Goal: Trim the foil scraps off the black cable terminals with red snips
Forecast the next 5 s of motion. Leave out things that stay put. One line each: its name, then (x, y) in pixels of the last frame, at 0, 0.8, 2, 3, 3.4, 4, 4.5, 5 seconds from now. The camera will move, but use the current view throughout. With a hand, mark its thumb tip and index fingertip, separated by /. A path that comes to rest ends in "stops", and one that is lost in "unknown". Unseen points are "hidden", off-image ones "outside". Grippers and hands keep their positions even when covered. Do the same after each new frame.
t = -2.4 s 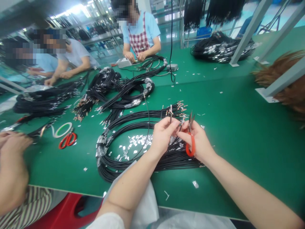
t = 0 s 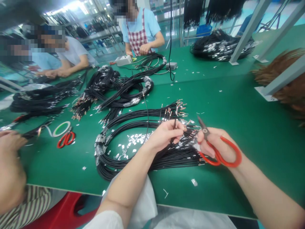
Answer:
red-handled snips: (217, 146) (201, 125) (200, 129) (201, 126) (200, 126) (193, 138) (193, 140) (201, 134)
black cables with foil-wrapped ends: (174, 129) (180, 128) (180, 129) (181, 127) (183, 127) (177, 128) stops
left hand: (186, 131)/(183, 130) (189, 131)/(185, 132) (190, 130)/(185, 133) (189, 129)/(183, 133) (189, 130)/(186, 134) (179, 125)/(177, 131) (179, 128)/(175, 135) (183, 128)/(181, 134)
right hand: (202, 133)/(198, 141) (189, 125)/(194, 116) (187, 129)/(191, 120) (188, 124)/(194, 117) (188, 124)/(193, 118) (183, 136)/(186, 129) (187, 133)/(185, 130) (187, 127)/(189, 123)

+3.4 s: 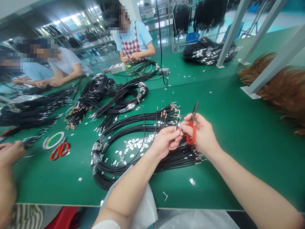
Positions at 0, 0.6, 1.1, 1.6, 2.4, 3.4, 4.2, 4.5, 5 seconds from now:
red-handled snips: (193, 126) (187, 138) (188, 140) (193, 133) (192, 133) (181, 134) (182, 139) (181, 137) (192, 148)
black cables with foil-wrapped ends: (177, 128) (171, 130) (171, 131) (173, 129) (171, 130) (166, 127) (162, 125) (166, 126) (166, 127)
left hand: (182, 130)/(180, 135) (173, 126)/(172, 132) (173, 130)/(169, 137) (176, 129)/(175, 135) (181, 129)/(174, 133) (174, 125)/(173, 127) (174, 124)/(171, 126) stops
right hand: (181, 125)/(186, 120) (178, 137)/(181, 130) (182, 134)/(180, 131) (180, 128)/(182, 124) (180, 127)/(184, 123) (169, 130)/(176, 124) (169, 135)/(176, 129) (170, 132)/(177, 126) (178, 143)/(185, 151)

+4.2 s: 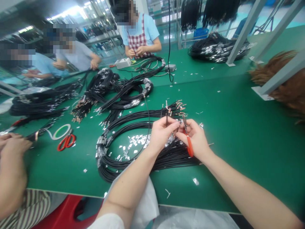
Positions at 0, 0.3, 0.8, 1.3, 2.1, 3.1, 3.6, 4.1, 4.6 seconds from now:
red-handled snips: (188, 138) (187, 136) (198, 148) (199, 152) (196, 115) (193, 119) (192, 124) (190, 128) (190, 130)
black cables with foil-wrapped ends: (168, 123) (172, 125) (172, 125) (174, 126) (181, 124) (180, 123) (175, 121) (170, 118) (173, 121)
left hand: (180, 123)/(177, 125) (181, 124)/(177, 126) (180, 123)/(176, 127) (182, 125)/(180, 131) (188, 125)/(186, 127) (186, 124)/(180, 126) (178, 118)/(178, 122) (173, 116)/(174, 120) (176, 117)/(177, 122)
right hand: (174, 134)/(182, 128) (175, 130)/(182, 125) (184, 143)/(191, 151) (186, 138)/(187, 150) (185, 116)/(188, 109) (183, 116)/(189, 114) (180, 120)/(183, 118) (179, 128)/(183, 123) (178, 127)/(181, 122)

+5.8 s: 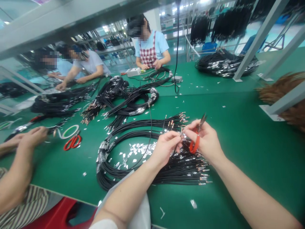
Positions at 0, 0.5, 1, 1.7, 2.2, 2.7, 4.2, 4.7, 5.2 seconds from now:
red-handled snips: (197, 135) (194, 138) (188, 147) (183, 148) (208, 160) (201, 163) (204, 161) (217, 155) (223, 153)
black cables with foil-wrapped ends: (180, 138) (181, 139) (176, 136) (176, 137) (173, 137) (174, 138) (174, 139) (132, 120) (154, 128)
left hand: (183, 137)/(183, 139) (184, 140)/(185, 145) (179, 137)/(179, 133) (176, 136)/(176, 139) (176, 136)/(173, 138) (177, 138)/(173, 140) (177, 138)/(173, 143) (135, 115)/(134, 117) (190, 165)/(188, 149)
right hand: (184, 132)/(190, 130) (186, 131)/(189, 131) (174, 142)/(184, 141) (178, 143)/(183, 144) (187, 149)/(187, 151) (184, 157)/(184, 165) (187, 156)/(193, 166) (206, 150)/(209, 148) (213, 150)/(214, 146)

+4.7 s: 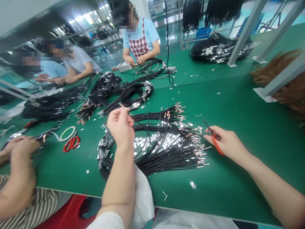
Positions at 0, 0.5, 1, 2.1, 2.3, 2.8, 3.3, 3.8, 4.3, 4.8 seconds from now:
red-handled snips: (214, 139) (219, 137) (201, 144) (190, 151) (193, 148) (207, 142) (207, 142) (211, 128) (196, 121) (193, 123)
black cables with foil-wrapped ends: (128, 114) (151, 121) (151, 121) (142, 124) (152, 119) stops
black cables with foil-wrapped ends: hidden hidden hidden hidden hidden (179, 146) (180, 134) (187, 131) (176, 124) (170, 122)
left hand: (129, 108)/(129, 111) (189, 152)/(186, 137) (177, 134)/(177, 134) (145, 116)/(139, 112) (155, 119)/(151, 113) (169, 148)/(173, 144) (169, 140)/(172, 137) (187, 135)/(185, 138) (188, 128)/(183, 128) (182, 121)/(178, 122)
right hand: (203, 136)/(206, 134) (210, 136)/(211, 132) (200, 142)/(194, 140) (187, 146)/(186, 147) (190, 142)/(188, 141) (201, 138)/(201, 136) (201, 138)/(202, 136) (200, 125)/(205, 120) (185, 120)/(192, 115) (182, 122)/(186, 117)

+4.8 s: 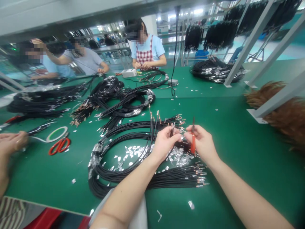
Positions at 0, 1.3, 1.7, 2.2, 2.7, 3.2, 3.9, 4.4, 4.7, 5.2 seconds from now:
red-handled snips: (193, 137) (198, 139) (199, 141) (197, 141) (193, 147) (186, 151) (195, 149) (193, 153) (196, 153) (191, 138)
black cables with foil-wrapped ends: (172, 134) (172, 134) (174, 136) (171, 136) (169, 135) (169, 136) (168, 134) (165, 132) (168, 134) (178, 139)
left hand: (184, 134)/(179, 134) (183, 136)/(179, 138) (185, 140)/(181, 139) (184, 139)/(179, 139) (183, 137)/(179, 138) (181, 136)/(180, 135) (178, 131)/(175, 135) (175, 130)/(173, 134) (180, 136)/(176, 135) (185, 145)/(180, 141)
right hand: (183, 135)/(187, 131) (184, 134)/(188, 128) (186, 136)/(190, 132) (185, 134)/(189, 132) (180, 139)/(184, 136) (173, 146)/(181, 140) (180, 142)/(181, 144) (181, 143)/(181, 154) (183, 142)/(184, 150) (182, 136)/(187, 131)

